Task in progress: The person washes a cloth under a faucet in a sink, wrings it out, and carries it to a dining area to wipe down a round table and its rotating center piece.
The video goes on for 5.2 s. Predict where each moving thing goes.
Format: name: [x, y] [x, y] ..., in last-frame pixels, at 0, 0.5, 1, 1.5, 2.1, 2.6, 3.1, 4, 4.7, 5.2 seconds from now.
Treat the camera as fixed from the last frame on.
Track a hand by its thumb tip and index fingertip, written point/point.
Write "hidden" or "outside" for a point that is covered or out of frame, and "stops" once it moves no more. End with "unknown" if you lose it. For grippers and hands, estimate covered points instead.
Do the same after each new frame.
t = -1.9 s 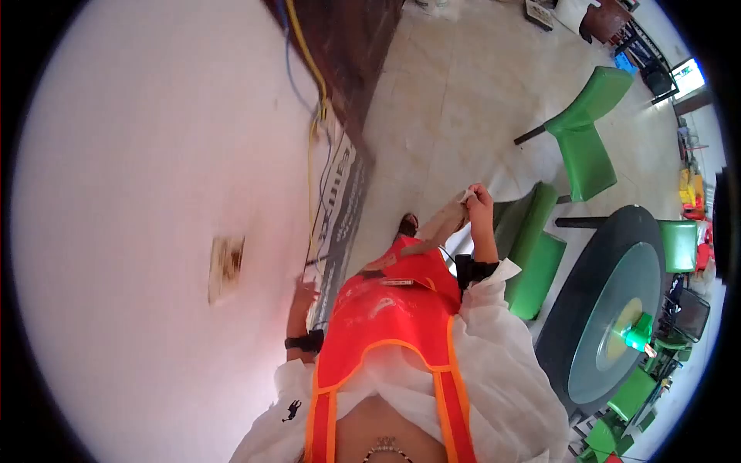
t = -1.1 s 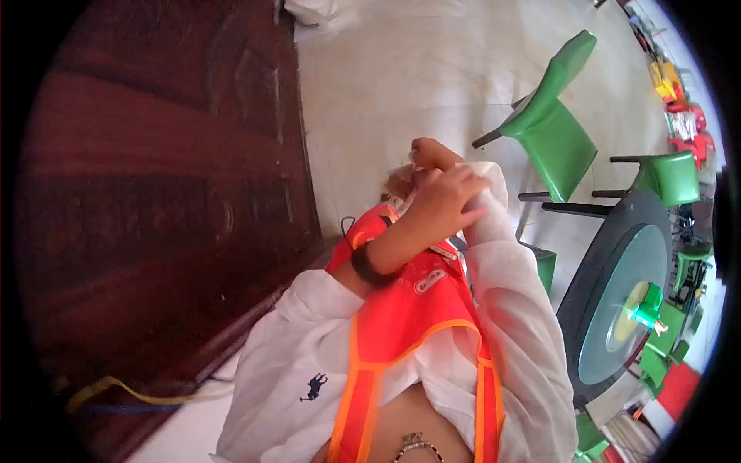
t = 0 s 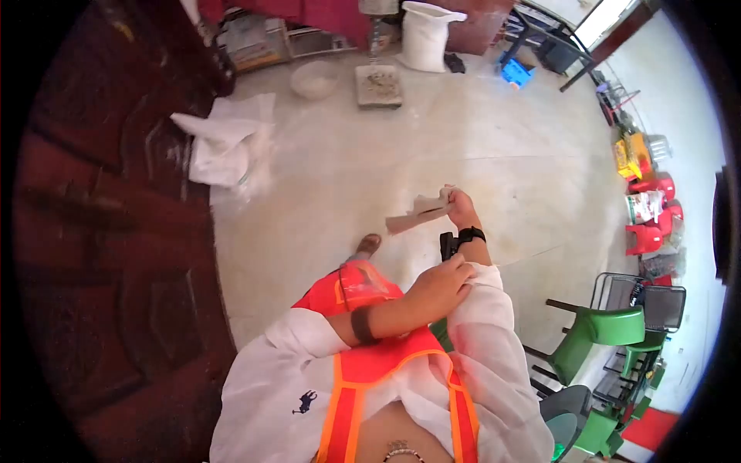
off-white cleaning cloth: [420, 212] [568, 164] [604, 108] [614, 129] [649, 101] [638, 85] [626, 70] [620, 60] [597, 25] [585, 13]
left hand: [471, 287]/[472, 274] [603, 161]/[603, 161] [647, 112]/[646, 114] [641, 93]/[641, 96] [632, 91]/[632, 94] [631, 79]/[631, 83] [624, 67]/[624, 69] [617, 57]/[616, 56] [599, 26]/[597, 26] [586, 13]/[585, 13]
right hand: [450, 200]/[444, 189] [596, 158]/[598, 160] [608, 92]/[608, 92] [630, 135]/[630, 136] [653, 102]/[652, 99] [642, 85]/[643, 83] [630, 74]/[630, 73] [625, 65]/[625, 64] [602, 30]/[601, 29] [586, 15]/[584, 14]

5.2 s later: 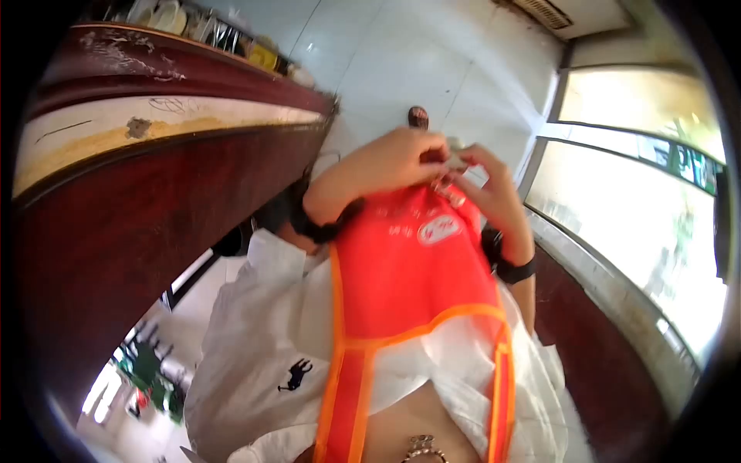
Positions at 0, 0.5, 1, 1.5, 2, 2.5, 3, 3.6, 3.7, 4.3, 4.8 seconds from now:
off-white cleaning cloth: [454, 157] outside outside hidden hidden hidden hidden [76, 57] [77, 58] hidden [79, 49]
left hand: [446, 170]/[437, 162] outside outside unknown
right hand: [454, 178]/[458, 158] outside outside unknown

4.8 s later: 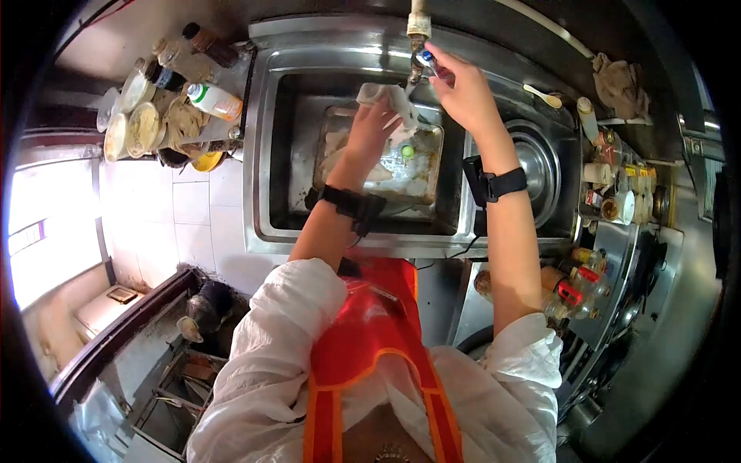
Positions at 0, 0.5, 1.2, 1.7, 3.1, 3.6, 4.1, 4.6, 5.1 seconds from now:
off-white cleaning cloth: [388, 102] [404, 109] [394, 126] [400, 132] [397, 112] [404, 114] [407, 106] [397, 118] [402, 131]
left hand: [381, 100]/[385, 93] [392, 107]/[400, 102] [382, 103]/[394, 108] [394, 124]/[393, 133] [405, 130]/[407, 127] [404, 126]/[399, 123] [410, 116]/[418, 101] [410, 151]/[410, 138] [406, 142]/[399, 141]
right hand: [434, 78]/[430, 43] [438, 107]/[430, 110] [412, 102]/[397, 108] [408, 110]/[406, 109] [390, 108]/[390, 100] [414, 88]/[405, 98] [429, 84]/[416, 82] [402, 106]/[400, 99] [416, 95]/[408, 119]

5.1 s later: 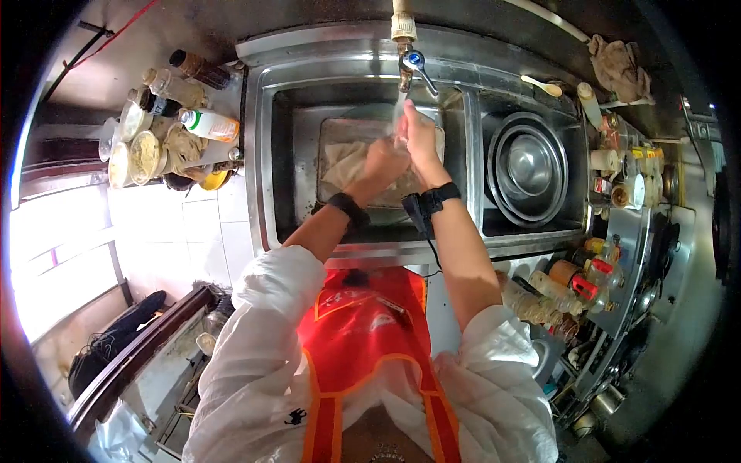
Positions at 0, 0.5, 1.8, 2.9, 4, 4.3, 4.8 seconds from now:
off-white cleaning cloth: [399, 139] [406, 118] [397, 125] [401, 120] [399, 126] [403, 124] [395, 112]
left hand: [405, 149]/[397, 148] [407, 130]/[409, 108] [398, 109]/[390, 119] [405, 140]/[399, 135] [396, 142]/[393, 141] [401, 136]/[397, 125] [390, 127]/[381, 91]
right hand: [409, 101]/[403, 126] [429, 98]/[424, 92] [408, 107]/[416, 103] [409, 95]/[400, 102] [403, 100]/[396, 107] [414, 92]/[411, 103] [413, 95]/[409, 92]

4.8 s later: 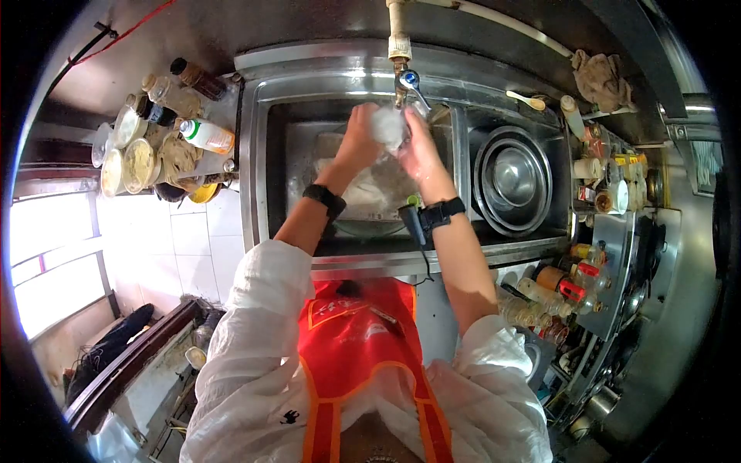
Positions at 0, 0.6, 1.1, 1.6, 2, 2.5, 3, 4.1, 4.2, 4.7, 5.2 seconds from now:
off-white cleaning cloth: [389, 127] [393, 137] [383, 146] [384, 131] [395, 146] [382, 139] [390, 140] [388, 141] [392, 140] [406, 130] [405, 123]
left hand: [383, 142]/[376, 107] [385, 133]/[393, 135] [374, 140]/[385, 144] [359, 113]/[388, 126] [375, 116]/[382, 130] [356, 117]/[371, 120] [375, 118]/[378, 124] [396, 158]/[394, 162] [395, 152]/[394, 158] [413, 163]/[409, 140] [387, 134]/[390, 127]
right hand: [407, 112]/[402, 109] [384, 137]/[406, 122] [392, 131]/[386, 137] [403, 122]/[391, 116] [410, 118]/[400, 122] [393, 142]/[401, 137] [387, 123]/[385, 125] [399, 122]/[392, 133] [401, 121]/[391, 134] [432, 109]/[410, 109] [457, 136]/[445, 128]

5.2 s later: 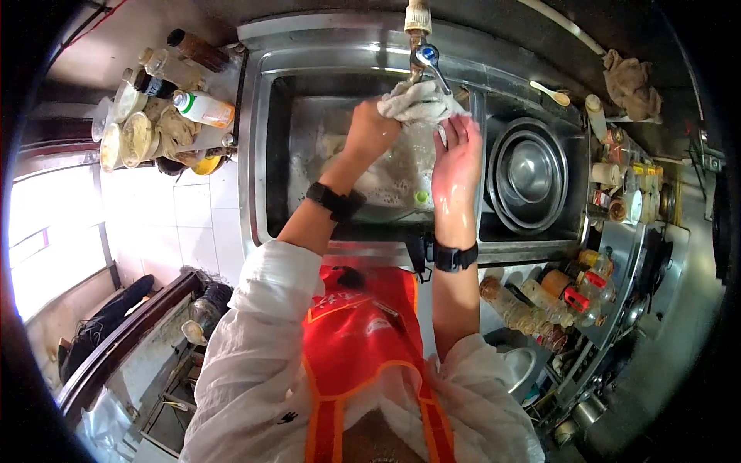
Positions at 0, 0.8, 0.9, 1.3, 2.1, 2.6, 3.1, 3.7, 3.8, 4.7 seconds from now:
off-white cleaning cloth: [419, 104] [417, 106] [412, 106] [406, 126] [401, 153] [409, 122] [384, 134] [307, 166] [309, 173] [330, 210]
left hand: [397, 115]/[402, 107] [417, 109]/[418, 95] [411, 107]/[414, 94] [400, 116]/[409, 116] [387, 120]/[403, 124] [397, 105]/[408, 105] [386, 121]/[388, 111] [309, 162]/[313, 150] [315, 179]/[318, 161] [329, 194]/[341, 185]
right hand: [477, 124]/[464, 114] [577, 199]/[569, 172] [582, 206]/[575, 178] [543, 165]/[532, 149] [398, 125]/[403, 126] [438, 115]/[439, 115] [428, 90]/[437, 102] [425, 222]/[425, 212] [428, 236]/[429, 226] [375, 331]/[374, 309]

